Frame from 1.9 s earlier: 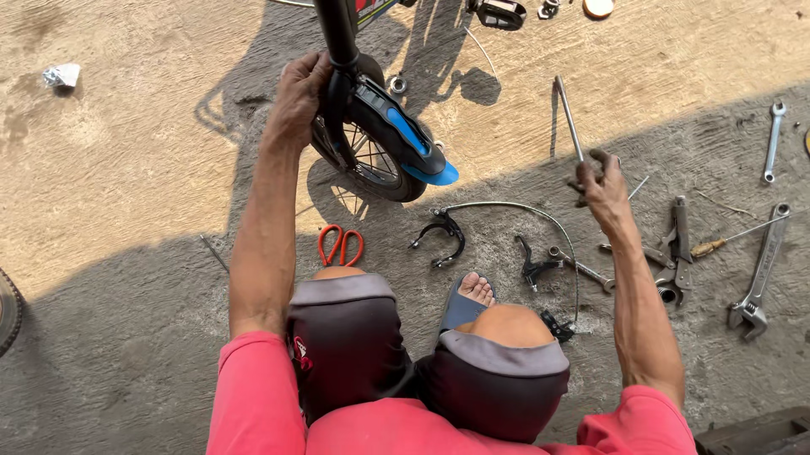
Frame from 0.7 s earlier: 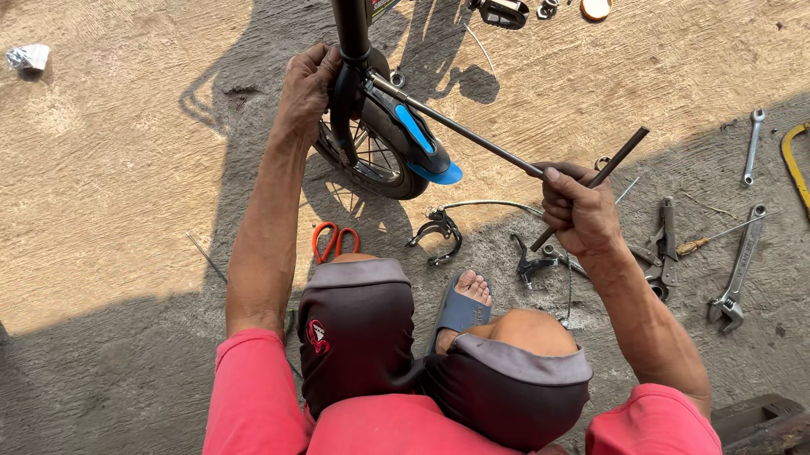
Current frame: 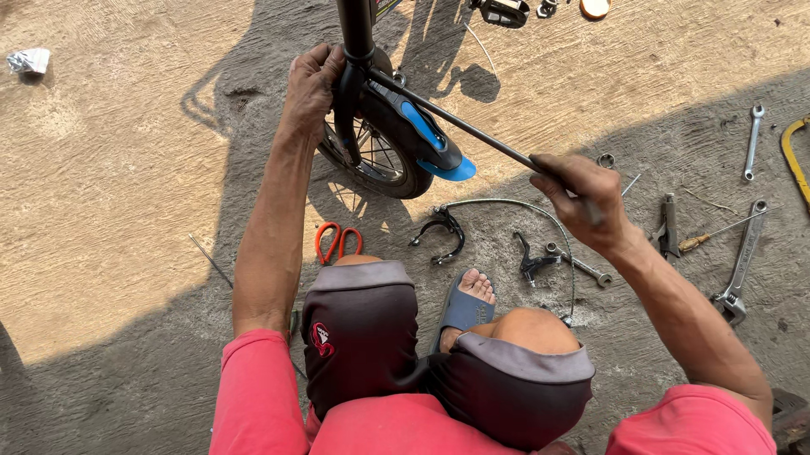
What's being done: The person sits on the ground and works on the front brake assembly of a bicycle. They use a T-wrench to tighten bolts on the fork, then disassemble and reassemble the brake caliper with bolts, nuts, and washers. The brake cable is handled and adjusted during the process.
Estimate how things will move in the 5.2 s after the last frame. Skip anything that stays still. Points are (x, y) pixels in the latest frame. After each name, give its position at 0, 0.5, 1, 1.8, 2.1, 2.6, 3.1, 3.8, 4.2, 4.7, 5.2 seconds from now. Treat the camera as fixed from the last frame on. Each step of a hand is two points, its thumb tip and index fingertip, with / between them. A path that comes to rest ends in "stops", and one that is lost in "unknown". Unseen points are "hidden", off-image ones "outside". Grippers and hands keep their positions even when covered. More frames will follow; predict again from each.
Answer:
metal T-handle socket wrench: (481, 135) (501, 128) (506, 129) (516, 116) (509, 116) (506, 124) (513, 129) (558, 132) (526, 137) stops
black and blue fender: (423, 130) (423, 130) (423, 130) (423, 130) (423, 130) (423, 130) (423, 130) (423, 130) (423, 130) (427, 145) (425, 147)
small child's bicycle: (357, 63) (357, 64) (355, 64) (354, 60) (357, 59) (357, 30) (347, 52) (360, 61) (363, 61) (377, 59) (377, 58)
left hand: (341, 47)/(348, 67) (339, 46)/(350, 65) (339, 46)/(351, 64) (339, 42)/(352, 61) (341, 41)/(354, 61) (335, 40)/(347, 61) (336, 42)/(348, 66) (342, 43)/(355, 61) (346, 42)/(357, 63) (356, 42)/(368, 60) (357, 39)/(368, 59)
right hand: (533, 182)/(537, 159) (566, 156)/(591, 121) (582, 162)/(580, 165) (591, 151)/(592, 125) (630, 149)/(677, 112) (579, 154)/(579, 141) (583, 160)/(596, 117) (583, 186)/(575, 159) (431, 106)/(430, 95) (390, 73)/(406, 66) (393, 72)/(402, 63)

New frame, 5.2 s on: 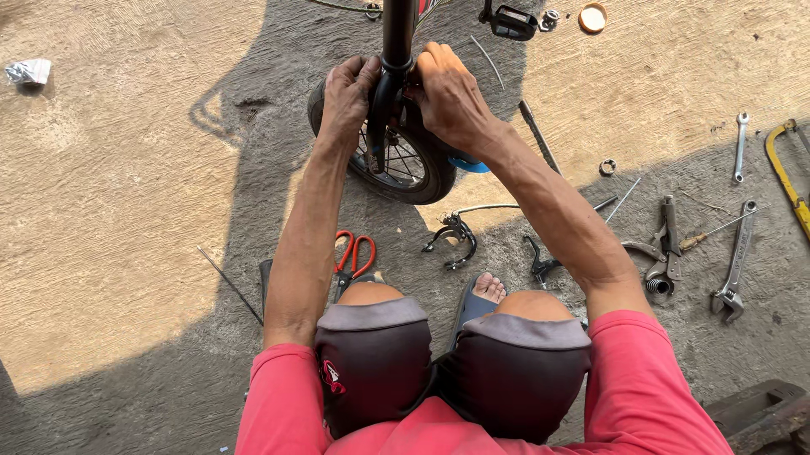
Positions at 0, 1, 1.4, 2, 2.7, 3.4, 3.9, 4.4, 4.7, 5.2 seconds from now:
black and blue fender: (462, 159) (464, 151) (450, 151) (460, 144) (460, 141) (456, 146) (458, 146) (427, 114) (430, 112) (533, 141)
small metal nut: hidden hidden hidden hidden hidden hidden hidden hidden (403, 94) (520, 129)
right hand: (410, 86)/(420, 77) (407, 86)/(414, 79) (407, 88)/(417, 92) (409, 88)/(412, 84) (412, 92)/(419, 82) (409, 95)/(419, 83) (408, 95)/(415, 85) (406, 99)/(414, 90) (408, 90)/(413, 87) (504, 117)/(504, 117)

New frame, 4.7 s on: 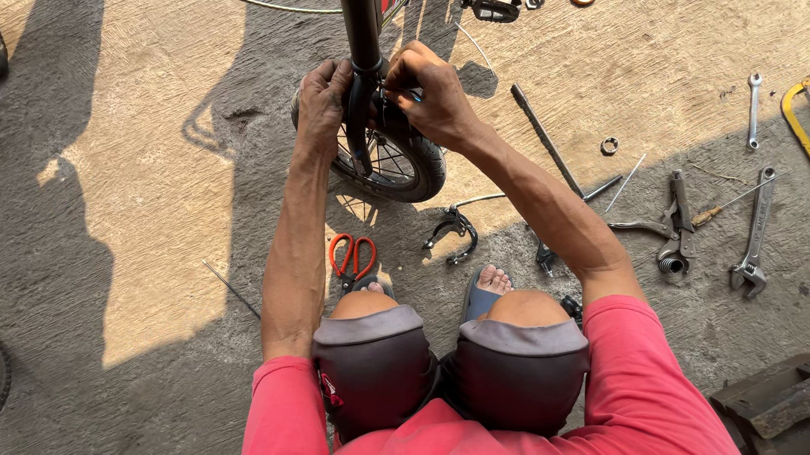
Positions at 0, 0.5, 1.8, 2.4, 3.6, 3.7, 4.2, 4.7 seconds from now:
black and blue fender: (408, 109) (522, 129) stops
small child's bicycle: (366, 71) (362, 71) (339, 69) (361, 90) stops
long silver bolt: hidden hidden (307, 83) (405, 179) (450, 200) (449, 200) (443, 191) (445, 203)
small metal nut: (383, 91) (515, 112) (489, 163) stops
left hand: (345, 60)/(360, 78) (339, 61)/(357, 73) (293, 81)/(297, 77) (400, 193)/(393, 171) (442, 211)/(440, 193) (438, 213)/(437, 193) (434, 204)/(430, 189) (440, 208)/(441, 194)
right hand: (389, 86)/(393, 82) (497, 102)/(497, 102) (328, 139)/(356, 68) (421, 182)/(415, 167) (457, 209)/(454, 194) (454, 211)/(453, 195) (496, 182)/(503, 170) (456, 207)/(449, 201)

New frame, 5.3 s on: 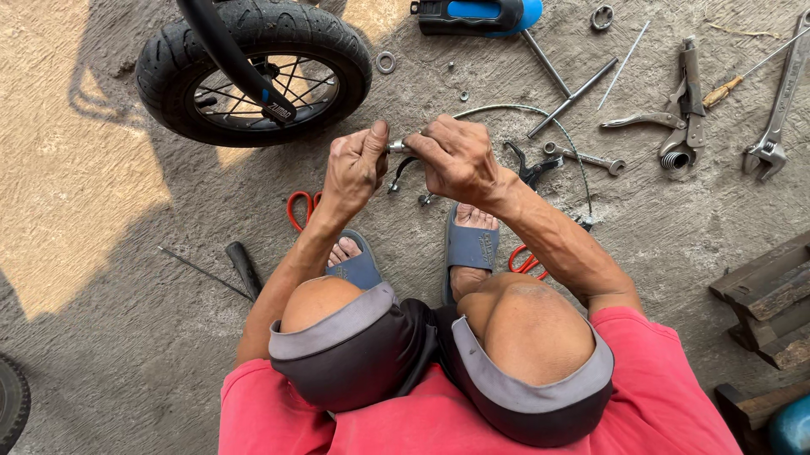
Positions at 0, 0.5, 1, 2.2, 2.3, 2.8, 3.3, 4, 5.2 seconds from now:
black brake caliper with cable: (410, 171) (410, 171) (410, 171) (410, 171) (410, 171) (416, 162) (419, 161) (453, 162) (470, 146)
long silver bolt: (396, 147) (412, 128) (441, 115) (450, 102) (439, 105) (383, 169) (391, 173) (406, 180) (406, 180)
left hand: (383, 122)/(381, 162) (392, 108)/(403, 129) (422, 108)/(425, 109) (424, 105)/(421, 93) (426, 113)/(421, 109) (385, 149)/(384, 151) (405, 163)/(399, 163) (433, 157)/(447, 122) (476, 152)/(479, 111)
right hand: (422, 146)/(414, 138) (425, 134)/(429, 125) (439, 119)/(445, 118) (458, 108)/(461, 97) (448, 113)/(453, 104) (428, 169)/(436, 159) (419, 149)/(417, 130) (455, 143)/(463, 130) (485, 144)/(492, 132)

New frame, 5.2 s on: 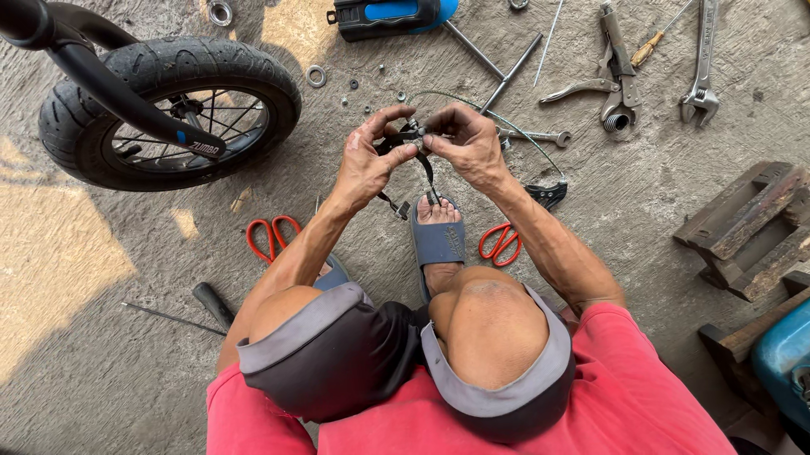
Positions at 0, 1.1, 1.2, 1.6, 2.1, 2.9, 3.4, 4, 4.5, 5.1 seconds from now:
metal T-handle socket wrench: (481, 57) (481, 57) (481, 57) (481, 57) (465, 53) (485, 109) (466, 147) (453, 166) (448, 165) (457, 170)
black brake caliper with cable: (408, 149) (349, 183) (354, 184) (355, 200) (348, 193) (341, 139) (355, 121) (350, 114) (349, 110) (357, 126)
left hand: (418, 153)/(412, 113) (357, 150)/(361, 141) (351, 157)/(359, 153) (363, 171)/(372, 166) (350, 158)/(352, 164) (339, 105)/(348, 100) (402, 140)/(407, 131) (352, 112)/(352, 109) (351, 118)/(347, 98) (355, 133)/(355, 106)
right hand: (424, 144)/(428, 131) (508, 152)/(508, 152) (518, 192)/(527, 177) (517, 201)/(520, 193) (497, 86)/(487, 81) (527, 140)/(523, 142) (535, 195)/(528, 194) (525, 204)/(517, 200) (521, 192)/(513, 205) (528, 197)/(511, 192)

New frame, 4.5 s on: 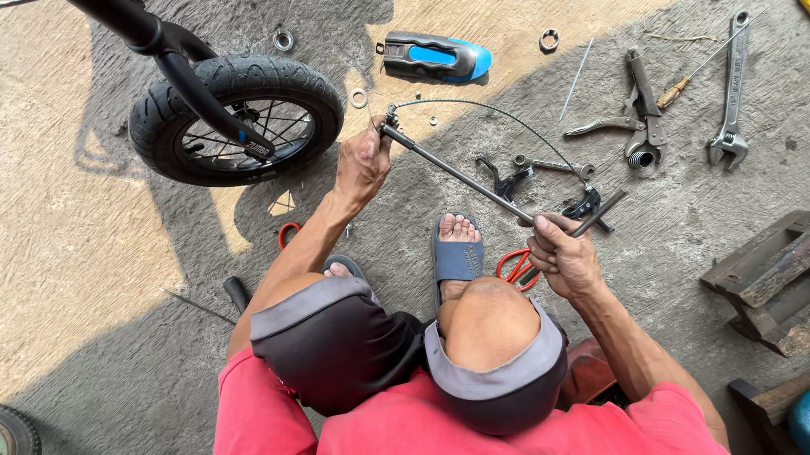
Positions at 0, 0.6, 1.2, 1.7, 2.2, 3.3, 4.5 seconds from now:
metal T-handle socket wrench: (473, 185) (481, 190) (470, 196) (475, 183) (479, 178) (477, 229) (478, 203)
black brake caliper with cable: (386, 129) (392, 144) (386, 140) (380, 136) (386, 143) (398, 178) (406, 158)
left hand: (387, 136)/(386, 119) (390, 150)/(393, 126) (382, 156)/(374, 122) (381, 151)/(367, 114) (411, 133)/(402, 158) (415, 179)/(410, 185) (428, 154)/(416, 170)
right hand: (543, 216)/(534, 228) (549, 222)/(533, 216) (535, 229)/(537, 240) (545, 206)/(545, 212) (544, 190)/(575, 202) (524, 292)/(516, 245) (532, 254)/(530, 233)

